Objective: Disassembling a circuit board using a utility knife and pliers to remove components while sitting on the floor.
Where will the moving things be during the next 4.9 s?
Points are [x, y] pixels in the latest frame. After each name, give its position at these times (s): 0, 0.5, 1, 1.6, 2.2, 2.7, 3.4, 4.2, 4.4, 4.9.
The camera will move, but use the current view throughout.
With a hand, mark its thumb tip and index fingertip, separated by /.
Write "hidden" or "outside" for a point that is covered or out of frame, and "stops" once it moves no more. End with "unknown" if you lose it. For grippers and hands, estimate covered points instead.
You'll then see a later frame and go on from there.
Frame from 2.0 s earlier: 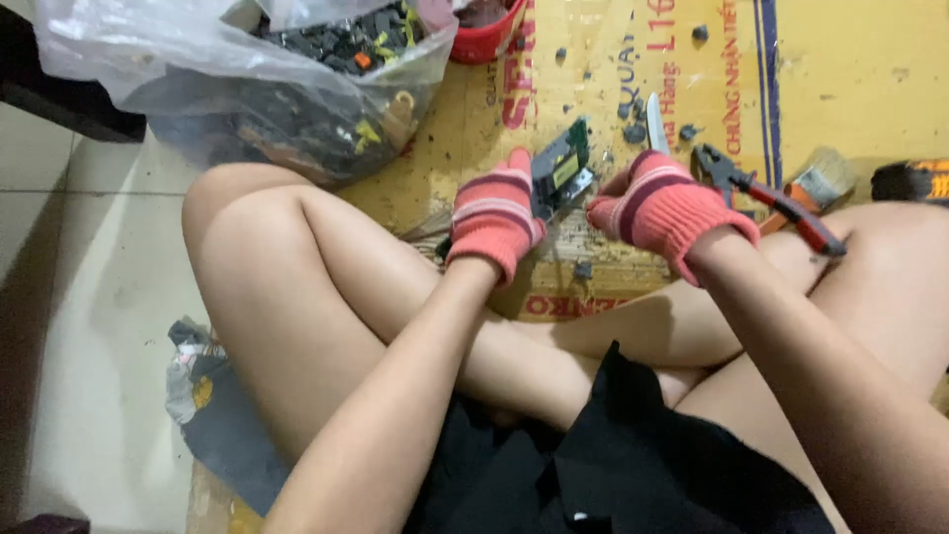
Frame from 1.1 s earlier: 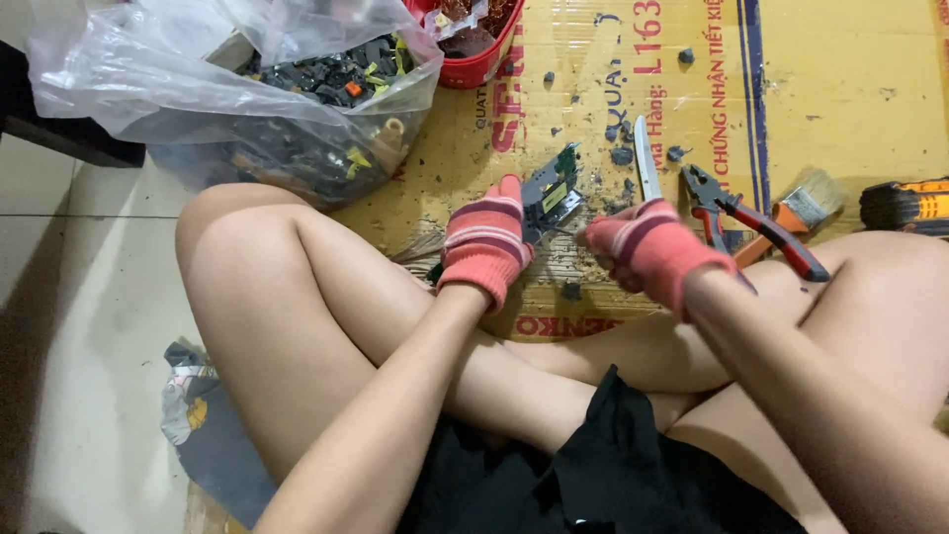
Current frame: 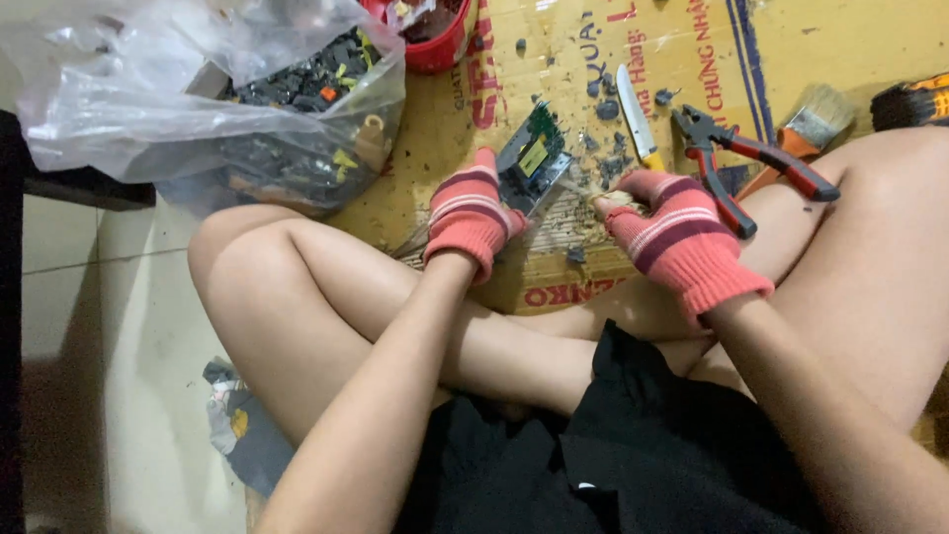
green circuit board: [515, 178] [502, 186] [503, 186] [516, 188] [525, 202] [529, 194] [519, 183] [535, 188] stops
yellow-handled knife: [647, 148] [647, 148] [647, 148] [647, 148] [647, 148] [647, 148] [635, 147] [551, 160] [544, 160] [536, 161]
screwdriver with cloth-wrapped handle: [602, 200] [581, 197] [515, 146] [592, 226] [564, 293] [605, 258] [553, 266] stops
left hand: [524, 220]/[488, 162] [520, 218]/[490, 172] [533, 219]/[488, 166] [531, 223]/[498, 155] [533, 235]/[503, 188] [541, 221]/[510, 181] [525, 218]/[490, 196] [549, 220]/[502, 210] stops
right hand: [615, 216]/[609, 197] [583, 198]/[590, 185] [561, 163]/[561, 164] [619, 225]/[629, 202] [605, 252]/[611, 216] [643, 235]/[660, 210] [598, 153]/[608, 147] [560, 161]/[565, 173] [557, 157]/[563, 176] [548, 169]/[562, 187]

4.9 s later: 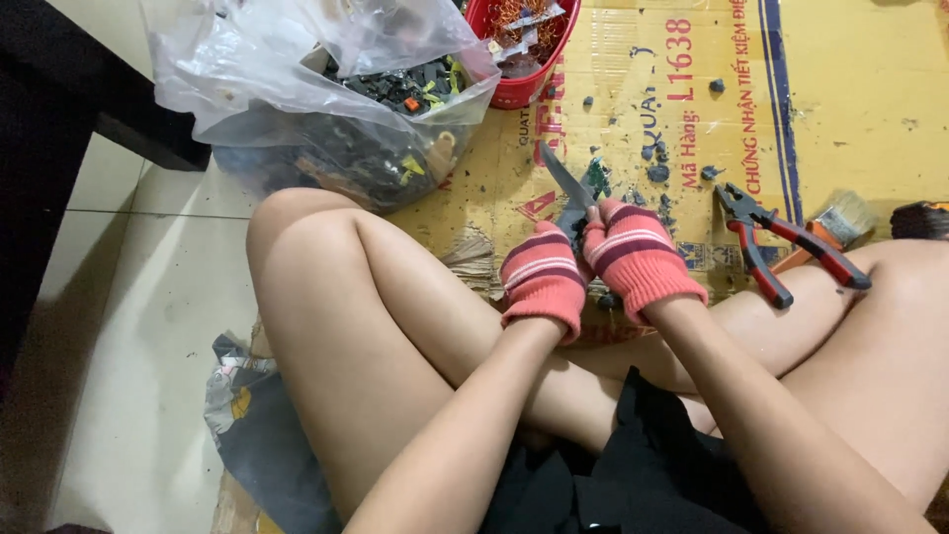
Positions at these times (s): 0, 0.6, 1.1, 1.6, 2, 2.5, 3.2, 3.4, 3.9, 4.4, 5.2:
green circuit board: [574, 223] [573, 224] [582, 225] [576, 227] [574, 228] [576, 220] [574, 237] [565, 248] [556, 243] [573, 240] [583, 230]
yellow-handled knife: [587, 203] [591, 210] [634, 188] [601, 207] [587, 207] [588, 209] [694, 214] [648, 210] [569, 274] [585, 277] [588, 270]
left hand: [587, 253]/[539, 237] [591, 260]/[540, 239] [595, 267]/[542, 243] [593, 267]/[540, 243] [588, 270]/[536, 247] [597, 269]/[539, 243] [589, 269]/[533, 241] [591, 292]/[535, 244] [569, 298]/[542, 243] [590, 334]/[560, 281] [594, 339]/[563, 292]
right hand: [587, 215]/[593, 235] [579, 229]/[591, 221] [633, 196]/[635, 195] [608, 213]/[602, 220] [600, 221]/[600, 223] [574, 227]/[592, 228] [655, 241]/[687, 215] [647, 223]/[642, 230] [570, 276]/[576, 253] [588, 288]/[592, 243] [591, 286]/[592, 244]

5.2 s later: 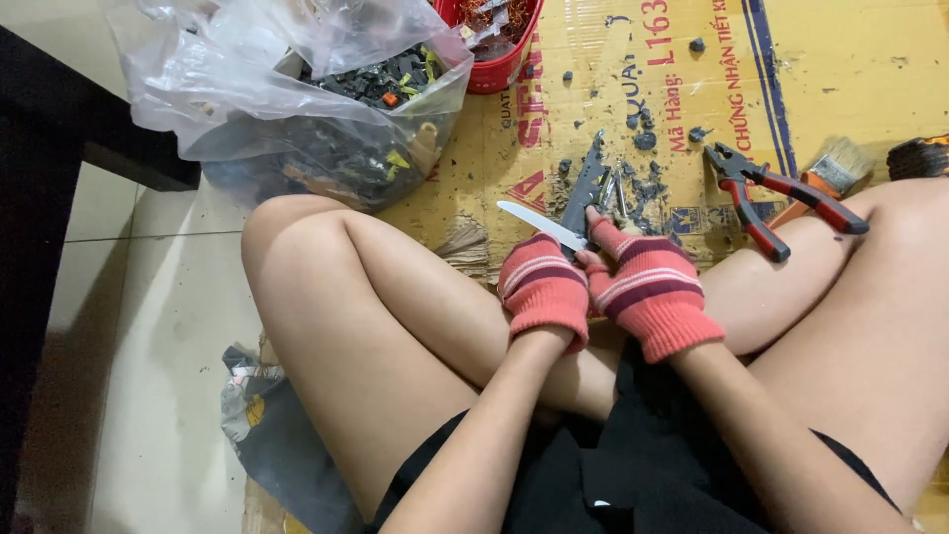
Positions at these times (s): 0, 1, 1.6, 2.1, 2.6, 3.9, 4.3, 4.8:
green circuit board: [578, 208] [562, 220] [556, 203] [558, 199] [561, 211] [565, 218] [553, 202] [547, 202]
yellow-handled knife: [580, 245] [617, 199] [583, 223] [584, 238] [583, 241] [599, 207] [632, 201] [586, 218]
left hand: [600, 315]/[565, 273] [556, 227]/[551, 232] [508, 174]/[530, 192] [552, 185]/[527, 186] [549, 193]/[511, 212] [510, 189]/[512, 210] [506, 181]/[511, 201] [517, 182]/[530, 201]
right hand: [586, 261]/[583, 219] [610, 212]/[593, 193] [583, 239]/[579, 210] [595, 247]/[589, 206] [594, 239]/[587, 204] [612, 230]/[601, 196] [637, 233]/[627, 192] [596, 227]/[591, 195]

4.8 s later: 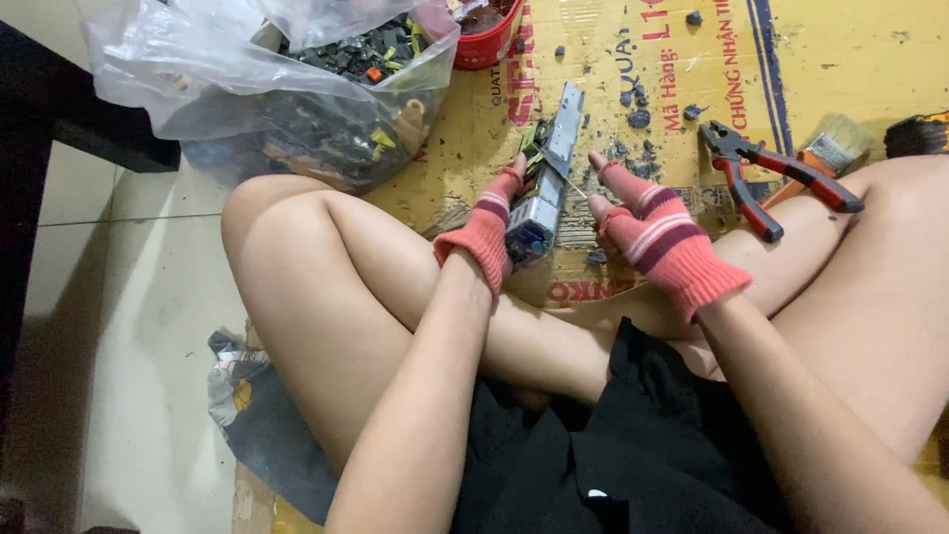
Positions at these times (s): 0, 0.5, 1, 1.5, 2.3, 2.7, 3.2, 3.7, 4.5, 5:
green circuit board: [546, 178] [544, 183] [546, 178] [546, 175] [555, 171] [599, 122] [314, 67] outside outside outside
yellow-handled knife: [586, 194] [577, 195] [566, 183] [560, 172] [664, 113] [655, 155] [472, 149] [417, 109] [430, 88] [450, 113]
left hand: [515, 156]/[528, 177] [516, 165]/[529, 178] [515, 165]/[527, 180] [511, 163]/[531, 189] [518, 156]/[534, 182] [604, 97]/[584, 123] [338, 62]/[295, 53] outside outside outside
right hand: [596, 203]/[592, 169] [591, 203]/[590, 153] [584, 190]/[577, 142] [588, 189]/[568, 150] [649, 128]/[674, 112] [682, 56]/[628, 132] outside/[374, 123] outside/[275, 34] outside outside/[314, 44]

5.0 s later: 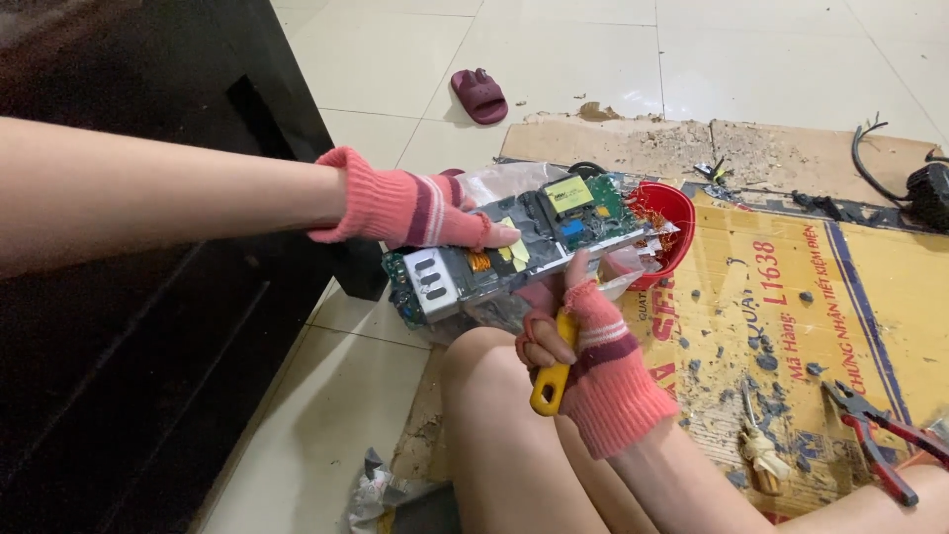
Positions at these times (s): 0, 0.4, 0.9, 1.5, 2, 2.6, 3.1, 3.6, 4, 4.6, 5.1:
green circuit board: [516, 249] [569, 306] [640, 368] [631, 390] [629, 388] [624, 412] [614, 416] [609, 417] [602, 419] [607, 414] [599, 422]
yellow-handled knife: [565, 319] [606, 360] [782, 377] [738, 388] [719, 388] stops
screwdriver with cloth-wrapped handle: [758, 441] [758, 441] [758, 441] [758, 441] [761, 431] [736, 462] [694, 416] [671, 397] [665, 417] [702, 403] [672, 396]
left hand: [514, 236]/[476, 230] [587, 314]/[542, 303] [653, 373]/[601, 349] [632, 404]/[599, 384] [654, 419]/[609, 374] [655, 444]/[616, 380] [618, 391]/[601, 387] [611, 394]/[594, 386] [610, 388]/[597, 385] [614, 390]/[598, 386] [606, 397]/[589, 394]
right hand: [586, 244]/[564, 286] [638, 294]/[605, 314] [770, 389]/[766, 393] [705, 431]/[712, 427] [727, 447]/[740, 436] [716, 484]/[717, 457] [688, 431]/[702, 431] [672, 421]/[681, 415] [669, 438]/[682, 433] [690, 426]/[703, 421] [670, 419]/[666, 407]

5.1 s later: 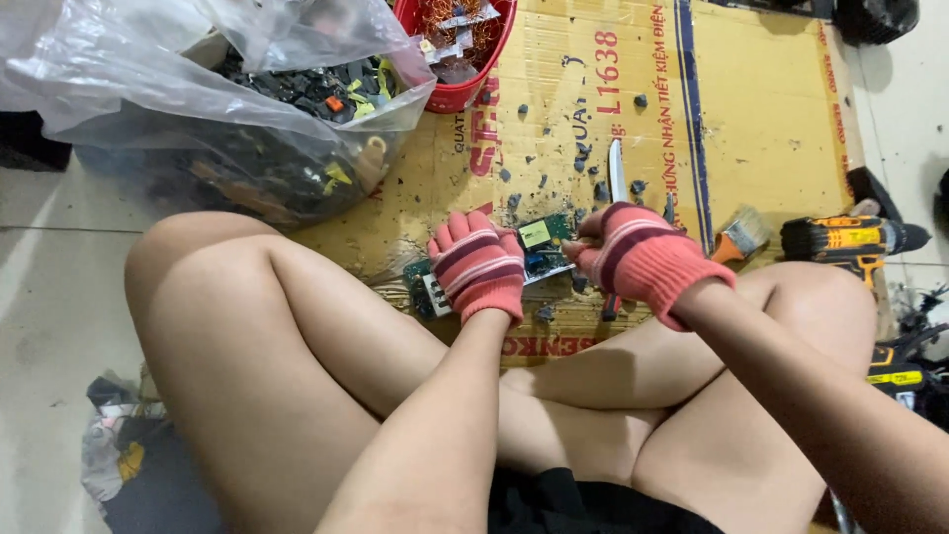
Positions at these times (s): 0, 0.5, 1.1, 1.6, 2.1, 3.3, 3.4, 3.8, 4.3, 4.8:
green circuit board: [497, 261] [491, 263] [494, 269] [509, 264] [511, 257] stops
screwdriver with cloth-wrapped handle: [578, 242] [553, 251] [574, 277] [559, 302] [603, 271] [575, 279] [577, 272] [566, 284] [557, 283] [535, 298]
right hand: [575, 258]/[572, 241] [556, 272]/[545, 251] [578, 292]/[573, 265] [549, 304]/[561, 296] [610, 285]/[605, 265] [579, 298]/[573, 278] [584, 294]/[574, 272] [568, 298]/[569, 298] [559, 282]/[561, 292] [524, 287]/[544, 290]

